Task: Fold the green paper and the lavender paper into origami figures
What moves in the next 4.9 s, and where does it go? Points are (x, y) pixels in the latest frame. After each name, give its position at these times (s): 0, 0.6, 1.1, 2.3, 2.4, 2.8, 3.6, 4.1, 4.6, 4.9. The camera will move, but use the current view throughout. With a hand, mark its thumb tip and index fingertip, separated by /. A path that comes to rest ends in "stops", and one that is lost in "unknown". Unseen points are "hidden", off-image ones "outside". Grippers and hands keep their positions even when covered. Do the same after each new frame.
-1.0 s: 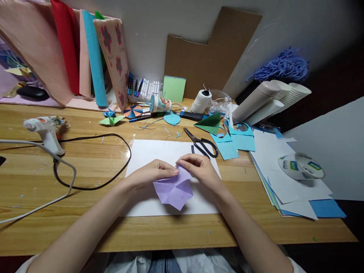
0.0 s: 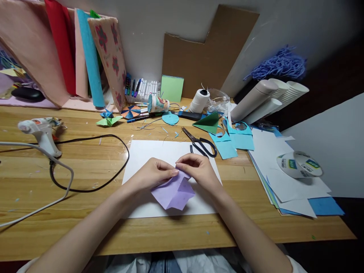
lavender origami paper: (174, 190) (176, 187) (176, 182) (178, 188) (179, 190) (176, 191) stops
left hand: (181, 171)/(175, 181) (181, 170)/(179, 180) (175, 167)/(180, 173) (180, 169)/(177, 180) (181, 170)/(176, 181) (181, 170)/(179, 176) (178, 170)/(177, 178) (177, 168)/(174, 177) (180, 164)/(177, 173) (180, 165)/(178, 171)
right hand: (176, 165)/(177, 165) (177, 163)/(180, 167) (179, 162)/(178, 163) (180, 163)/(179, 164) (180, 164)/(179, 165) (179, 161)/(176, 163) (176, 164)/(176, 169) (178, 161)/(176, 163) stops

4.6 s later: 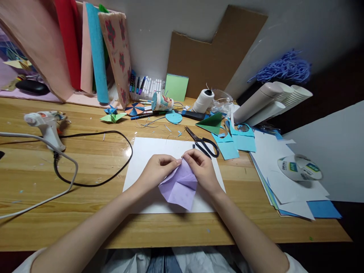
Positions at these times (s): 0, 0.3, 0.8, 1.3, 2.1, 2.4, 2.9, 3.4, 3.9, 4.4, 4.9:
left hand: (185, 162)/(181, 171) (184, 162)/(182, 169) (183, 161)/(180, 171) (184, 162)/(185, 169) (182, 163)/(183, 169) (182, 162)/(184, 164) (182, 161)/(181, 162) (183, 160)/(182, 162) (184, 161)/(180, 164) (182, 162)/(181, 166) (183, 164)/(187, 165)

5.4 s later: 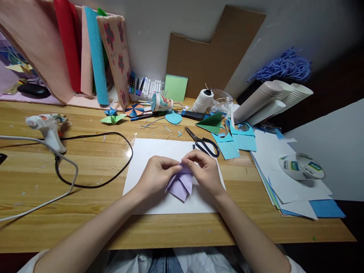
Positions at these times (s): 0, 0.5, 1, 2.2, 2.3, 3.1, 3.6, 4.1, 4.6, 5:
lavender origami paper: (181, 182) (184, 183) (185, 184) (181, 170) (182, 171) (183, 173) (186, 180) stops
left hand: (183, 167)/(186, 168) (185, 170)/(182, 180) (185, 171)/(175, 182) (179, 163)/(182, 157) (179, 162)/(183, 160) (181, 165)/(185, 163) (185, 165)/(193, 172) (184, 167)/(185, 181) (184, 168)/(174, 180) (182, 165)/(178, 177)

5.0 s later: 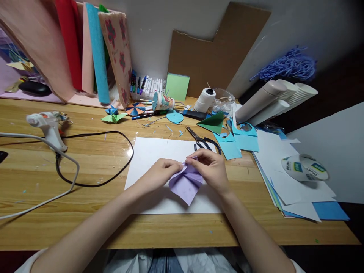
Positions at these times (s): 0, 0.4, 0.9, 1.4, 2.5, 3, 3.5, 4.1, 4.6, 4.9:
lavender origami paper: (187, 182) (184, 177) (183, 178) (185, 181) (186, 184) (185, 185) (193, 179) (194, 176) (184, 166) (185, 162)
left hand: (184, 165)/(180, 177) (183, 167)/(189, 161) (180, 166)/(183, 165) (185, 166)/(183, 168) (185, 167)/(185, 171) (186, 168)/(187, 171) (184, 164)/(190, 164) (184, 167)/(185, 165) (177, 163)/(184, 157) (177, 162)/(185, 158)
right hand: (186, 160)/(188, 160) (187, 156)/(189, 158) (185, 156)/(187, 160) (186, 157)/(187, 160) (184, 162)/(186, 164) (187, 161)/(189, 167) (195, 151)/(193, 158) (197, 154)/(193, 159) (191, 164)/(188, 156) (192, 163)/(187, 160)

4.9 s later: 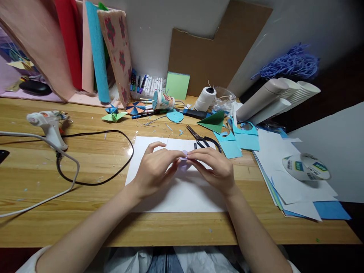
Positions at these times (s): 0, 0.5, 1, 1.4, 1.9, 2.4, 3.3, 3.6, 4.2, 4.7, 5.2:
lavender origami paper: (184, 161) (183, 165) (182, 171) (182, 171) (183, 175) (181, 155) (181, 156) (187, 166) (183, 169) (181, 171) (180, 173)
left hand: (177, 161)/(184, 157) (180, 160)/(183, 157) (179, 163)/(183, 164) (178, 161)/(178, 167) (182, 166)/(181, 171) (176, 153)/(181, 153) (172, 152)/(172, 160) (178, 159)/(180, 164) (178, 158)/(182, 163) (180, 155)/(179, 166) (177, 159)/(174, 170)
right hand: (191, 162)/(186, 159) (190, 163)/(185, 159) (188, 165)/(184, 166) (189, 164)/(187, 167) (188, 164)/(187, 169) (184, 160)/(189, 153) (190, 160)/(184, 157) (186, 157)/(186, 145) (183, 163)/(181, 165) (184, 163)/(182, 169) (183, 165)/(177, 167)

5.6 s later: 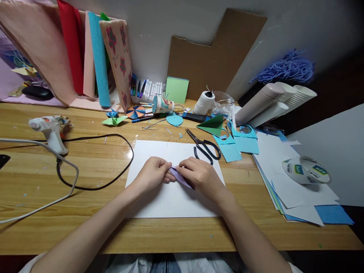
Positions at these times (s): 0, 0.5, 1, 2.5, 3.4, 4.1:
lavender origami paper: (180, 177) (181, 178) (180, 190) (181, 189) (183, 195) (183, 189)
left hand: (175, 163)/(175, 174) (175, 163)/(174, 172) (174, 164)/(177, 168) (183, 176)/(181, 184) (185, 182)/(181, 183) (184, 177)/(180, 177)
right hand: (182, 170)/(179, 173) (182, 172)/(178, 171) (180, 172)/(181, 181) (186, 174)/(188, 172) (182, 172)/(184, 173) (183, 169)/(181, 170)

